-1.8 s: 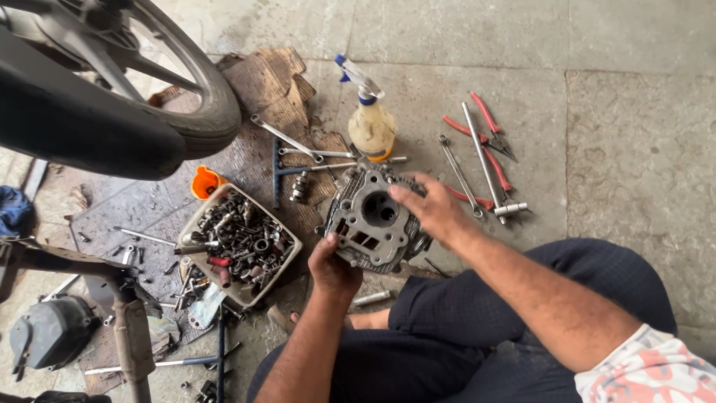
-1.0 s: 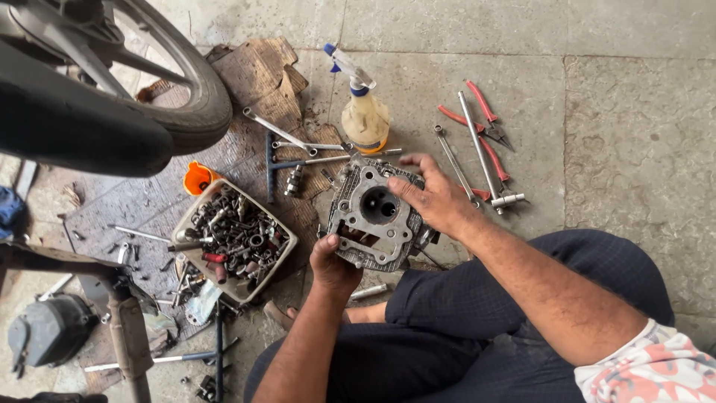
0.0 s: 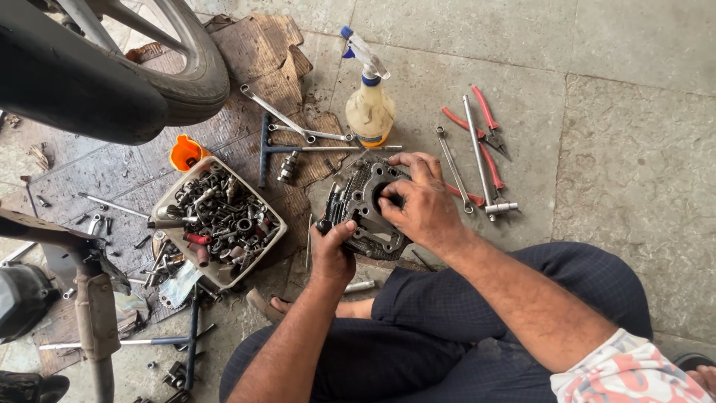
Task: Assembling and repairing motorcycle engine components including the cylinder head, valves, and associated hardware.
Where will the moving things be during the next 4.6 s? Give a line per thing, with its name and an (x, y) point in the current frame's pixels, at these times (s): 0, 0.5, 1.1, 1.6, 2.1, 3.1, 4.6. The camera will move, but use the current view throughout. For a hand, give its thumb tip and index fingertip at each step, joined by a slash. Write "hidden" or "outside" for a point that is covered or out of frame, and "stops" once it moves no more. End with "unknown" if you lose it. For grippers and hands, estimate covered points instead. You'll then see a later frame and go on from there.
finned metal cylinder head: (369, 207) (335, 212) (351, 198) (360, 200) (343, 213) (369, 206) (359, 196)
dark engine valve: (394, 199) (410, 159) (433, 180) (424, 185) (414, 189) stops
left hand: (348, 224)/(351, 203) (311, 215)/(315, 212) (339, 222)/(330, 195) (343, 235)/(319, 188) (335, 244)/(327, 218) (369, 245)/(346, 213) (381, 226)/(342, 201)
right hand: (381, 204)/(388, 197) (430, 166)/(425, 148) (428, 152)/(411, 166) (382, 214)/(380, 171) (364, 229)/(364, 195) (402, 169)/(387, 153) (446, 201)/(445, 189)

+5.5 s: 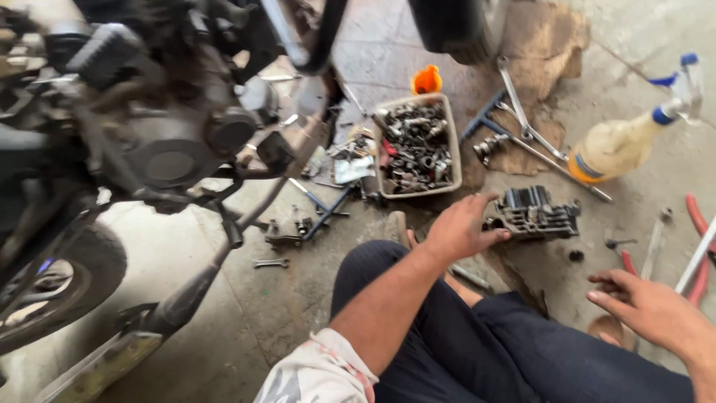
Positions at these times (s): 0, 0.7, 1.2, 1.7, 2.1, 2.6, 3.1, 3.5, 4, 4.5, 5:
finned metal cylinder head: (535, 215) (521, 217) (521, 226) (529, 223) (532, 228) (541, 231) (539, 229) (538, 227) (536, 224) (543, 220) (534, 212)
dark engine valve: (543, 301) (543, 301) (543, 301) hidden hidden hidden hidden hidden hidden (588, 251) (614, 277)
left hand: (511, 240)/(495, 192) (509, 247)/(505, 202) (514, 224)/(516, 208) (516, 221)/(511, 209) (525, 232)/(516, 213) (532, 230)/(528, 219) (529, 220)/(524, 214) (529, 222)/(521, 212) (523, 220)/(519, 204) (536, 224)/(525, 194) (528, 239)/(521, 193)
right hand: (592, 298)/(599, 286) (619, 250)/(594, 231) (553, 309)/(561, 280) (534, 318)/(545, 289) (534, 328)/(544, 301) (535, 316)/(543, 292) (541, 324)/(556, 325) (538, 319)/(540, 318) (539, 315)/(544, 316) (583, 255)/(586, 250) (582, 372)/(586, 356)

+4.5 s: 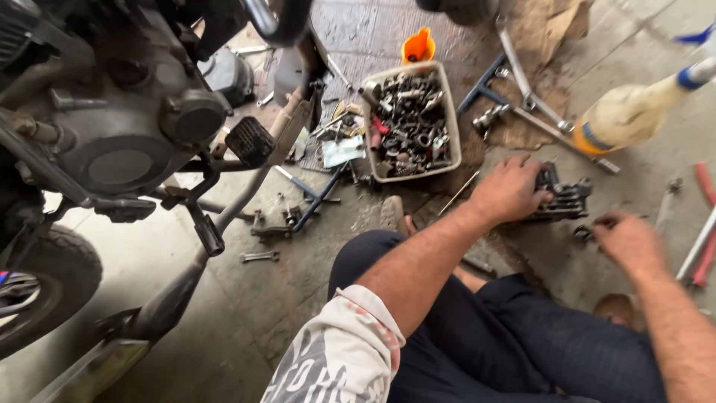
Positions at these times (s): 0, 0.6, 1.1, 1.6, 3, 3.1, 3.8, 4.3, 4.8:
finned metal cylinder head: (557, 195) (548, 187) (553, 189) (553, 167) (586, 188) (585, 188) (567, 188) stops
long chrome socket: (479, 265) (479, 265) (479, 265) hidden (611, 147) (612, 145) (592, 157) (600, 162) (587, 166)
thin steel rod: (459, 194) (459, 194) (459, 194) (459, 194) hidden hidden hidden (498, 182) (470, 168)
dark engine valve: (604, 225) (633, 256) stops
left hand: (550, 199)/(538, 167) (542, 216)/(535, 166) (553, 222)/(548, 157) (547, 193)/(538, 159) (569, 218)/(588, 159) (566, 215)/(582, 159) (510, 177)/(509, 170) (484, 185)/(482, 188) (464, 185)/(456, 187)
right hand: (596, 228)/(599, 222) (592, 345)/(596, 329) unknown

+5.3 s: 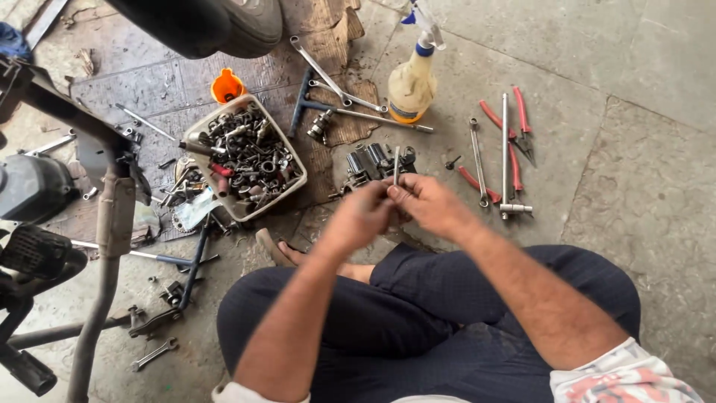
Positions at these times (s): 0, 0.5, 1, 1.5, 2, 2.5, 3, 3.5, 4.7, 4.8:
finned metal cylinder head: (375, 171) (375, 171) (382, 178) (383, 176) (382, 172) (384, 172) (374, 179) (380, 165) (370, 186) (371, 185)
long chrome socket: (377, 154) (377, 154) (377, 157) (367, 156) (367, 159) hidden hidden hidden (400, 166) (400, 170)
thin steel rod: (396, 177) (429, 143) (430, 139) (420, 143) (398, 165) (383, 164) hidden hidden (411, 174) (412, 177)
left hand: (389, 195)/(393, 185) (357, 160)/(357, 141) (370, 163)/(363, 152) (376, 160)/(365, 150) (388, 187)/(359, 151) (382, 170)/(368, 159) (378, 176)/(368, 162) (388, 188)/(357, 161) (385, 168)/(354, 153) (385, 169)/(356, 157)
right hand: (397, 188)/(391, 194) (430, 151)/(420, 153) (430, 149)/(422, 152) (422, 155)/(416, 158) (403, 170)/(402, 164) (394, 175)/(391, 160) (385, 177)/(390, 171) (405, 153)/(406, 149) (414, 188)/(423, 178) (407, 197)/(424, 176)

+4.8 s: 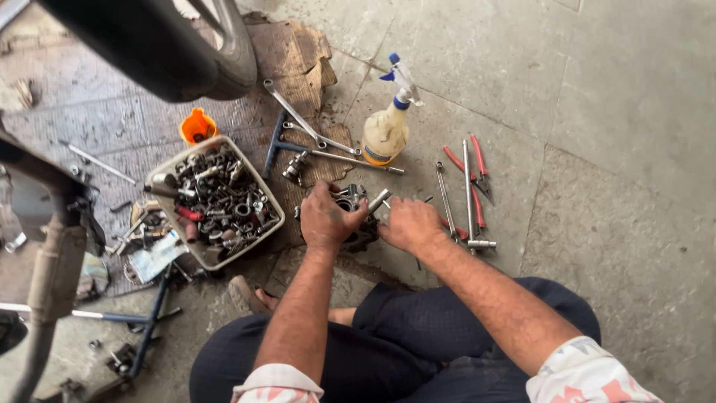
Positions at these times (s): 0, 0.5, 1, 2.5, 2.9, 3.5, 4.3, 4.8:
finned metal cylinder head: (349, 216) (347, 217) (347, 211) (348, 222) (350, 228) (359, 231) (357, 225) (355, 224)
long chrome socket: (378, 200) (377, 197) (379, 193) (377, 208) (376, 211) (386, 227) (384, 216) (382, 210)
thin steel rod: (389, 207) (396, 211) (404, 216) hidden hidden (383, 188) hidden hidden
left hand: (363, 200)/(334, 189) (363, 199)/(337, 191) (364, 198)/(334, 183) (358, 205)/(333, 177) (358, 210)/(335, 178) (368, 220)/(355, 186) (370, 205)/(349, 177) (366, 206)/(345, 174)
right hand: (385, 226)/(399, 205) (386, 193)/(412, 142) (439, 157)/(476, 80) (378, 220)/(386, 211) (381, 227)/(387, 215) (383, 206)/(379, 198) (392, 227)/(386, 223) (395, 213)/(382, 223)

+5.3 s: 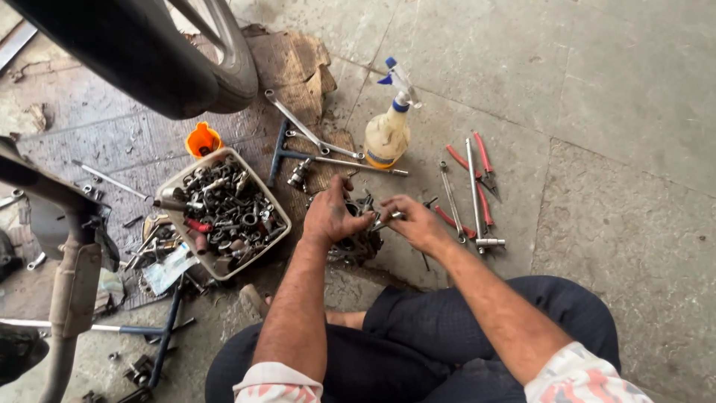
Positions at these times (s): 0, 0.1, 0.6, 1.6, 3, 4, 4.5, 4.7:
thin steel rod: hidden (403, 239) (411, 235) hidden hidden (395, 252) stops
right hand: (386, 222)/(382, 217) (393, 233)/(387, 230) (406, 223)/(405, 212) (384, 209)/(382, 215) (387, 214)/(381, 210) (387, 209)/(392, 217) (388, 211)/(388, 210) (386, 215)/(386, 215)

